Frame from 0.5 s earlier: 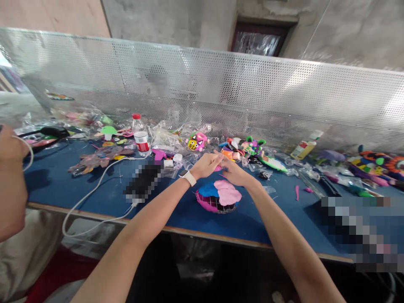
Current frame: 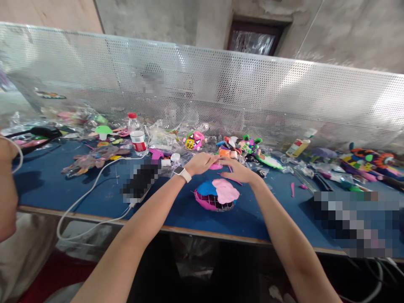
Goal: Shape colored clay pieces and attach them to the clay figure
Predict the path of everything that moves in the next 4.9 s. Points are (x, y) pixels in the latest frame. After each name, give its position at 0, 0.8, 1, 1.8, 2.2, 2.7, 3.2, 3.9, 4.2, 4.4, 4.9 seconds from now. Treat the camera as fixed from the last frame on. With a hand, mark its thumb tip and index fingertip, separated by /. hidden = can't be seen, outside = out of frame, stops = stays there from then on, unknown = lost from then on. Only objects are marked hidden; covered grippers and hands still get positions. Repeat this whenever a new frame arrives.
bright pink clay lump: (216, 166) (235, 158) (227, 160) (222, 165) (223, 162) (222, 163) (242, 158) (247, 159) (247, 159) (245, 161) (247, 164)
left hand: (219, 156)/(214, 167) (216, 163)/(208, 160) (219, 164)/(212, 162) (216, 151)/(217, 161) (220, 157)/(217, 161) (216, 154)/(211, 163) (211, 152)/(203, 160) (213, 154)/(205, 162) (213, 153)/(206, 163) stops
right hand: (221, 174)/(211, 165) (240, 151)/(244, 147) (229, 154)/(229, 154) (218, 167)/(217, 163) (221, 161)/(222, 159) (218, 162)/(218, 162) (238, 151)/(235, 150) (249, 142)/(241, 154) (244, 144)/(249, 159) (240, 148)/(239, 152) (249, 141)/(246, 158)

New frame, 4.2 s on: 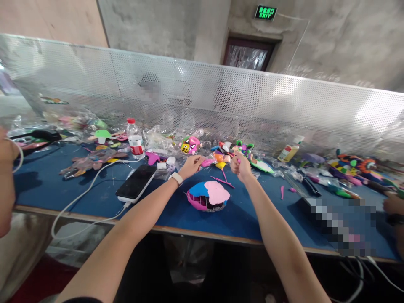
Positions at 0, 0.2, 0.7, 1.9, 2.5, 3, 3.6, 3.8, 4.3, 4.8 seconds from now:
bright pink clay lump: (237, 163) (235, 165) (237, 168) (216, 167) (215, 168) (216, 169) (217, 161) (216, 160) (217, 162) (218, 163)
left hand: (206, 157)/(200, 166) (207, 158)/(200, 167) (208, 159)/(201, 169) (208, 160)/(202, 169) (209, 160)/(202, 169) (209, 162)/(203, 169) (210, 158)/(207, 156) (209, 157)/(206, 156) (211, 159)/(209, 159) (213, 162)/(214, 161)
right hand: (235, 149)/(239, 163) (231, 153)/(231, 156) (239, 146)/(237, 162) (216, 164)/(215, 163) (213, 171)/(212, 168) (213, 169)/(211, 169) (216, 161)/(215, 163) (216, 161)/(214, 162) (213, 163)/(213, 161) (214, 165)/(215, 163)

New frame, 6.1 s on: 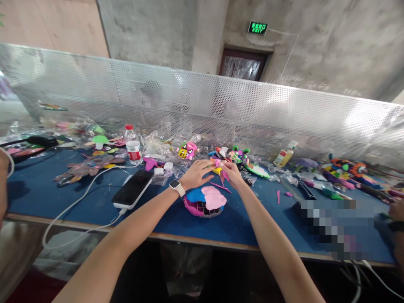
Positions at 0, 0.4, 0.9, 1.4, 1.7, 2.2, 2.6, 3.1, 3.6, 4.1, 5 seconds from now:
bright pink clay lump: (219, 165) (219, 165) (221, 168) (220, 168) (220, 168) (220, 167) (213, 168) (230, 171) (202, 161) (215, 166) (218, 164)
left hand: (213, 176)/(218, 168) (213, 174)/(218, 164) (215, 178)/(220, 170) (214, 177)/(222, 170) (214, 177)/(221, 170) (211, 166)/(211, 161) (208, 160)/(205, 160) (195, 155)/(194, 154) (200, 159)/(198, 158) (208, 165)/(207, 163) unknown
right hand: (218, 164)/(217, 169) (219, 163)/(218, 167) (219, 165)/(218, 169) (217, 165)/(217, 171) (215, 165)/(216, 169) (221, 158)/(215, 167) (213, 164)/(210, 172) (229, 162)/(228, 164) (225, 167)/(223, 168) (214, 165)/(212, 162) (213, 164)/(213, 160)

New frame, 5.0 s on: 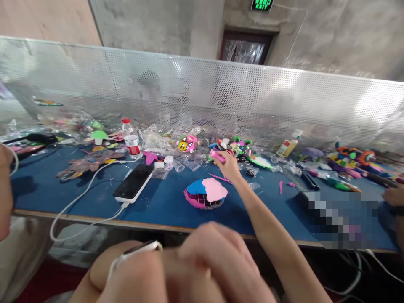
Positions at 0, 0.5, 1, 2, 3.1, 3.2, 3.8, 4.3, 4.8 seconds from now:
bright pink clay lump: (218, 157) (219, 158) (223, 157) (231, 154) (209, 163) (209, 163) (208, 164) (208, 163) (211, 158)
right hand: (213, 157)/(213, 153) (213, 157)/(212, 152) (212, 159)/(214, 152) (226, 149)/(225, 151) (210, 160)/(210, 162) (210, 160)/(210, 162) (209, 161)/(209, 163) (209, 161)/(209, 162) (211, 156)/(211, 159)

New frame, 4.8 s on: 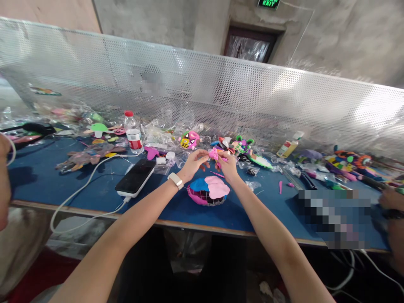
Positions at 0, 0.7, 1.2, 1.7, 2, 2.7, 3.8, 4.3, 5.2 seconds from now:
bright pink clay lump: (215, 155) (224, 153) (213, 157) (218, 151) (227, 150) (227, 151) (222, 156) (220, 158) (219, 155)
left hand: (212, 156)/(209, 155) (206, 153)/(205, 158) (211, 154)/(209, 161) (204, 148)/(202, 156) (205, 152)/(205, 156) (211, 159)/(208, 163) (208, 151)/(205, 150) (208, 151)/(200, 158) (207, 149)/(201, 156)
right hand: (214, 153)/(214, 156) (220, 153)/(220, 145) (212, 159)/(208, 147) (222, 149)/(220, 144) (223, 151)/(223, 146) (227, 146)/(221, 146) (214, 155)/(216, 152) (213, 158)/(213, 156) (219, 157)/(215, 150)

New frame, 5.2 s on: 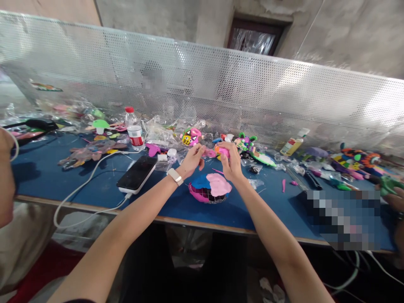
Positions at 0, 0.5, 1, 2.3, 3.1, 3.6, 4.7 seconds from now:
bright pink clay lump: (221, 152) (217, 153) (230, 153) (230, 153) (234, 153) (232, 148) (215, 155)
left hand: (209, 145)/(203, 153) (213, 148)/(208, 155) (215, 153)/(204, 162) (213, 150)/(211, 141) (211, 154)/(214, 143) (211, 155)/(212, 141) (208, 158)/(213, 143)
right hand: (222, 154)/(217, 147) (217, 154)/(211, 147) (236, 143)/(232, 157) (225, 150)/(220, 144) (238, 141)/(234, 146) unknown

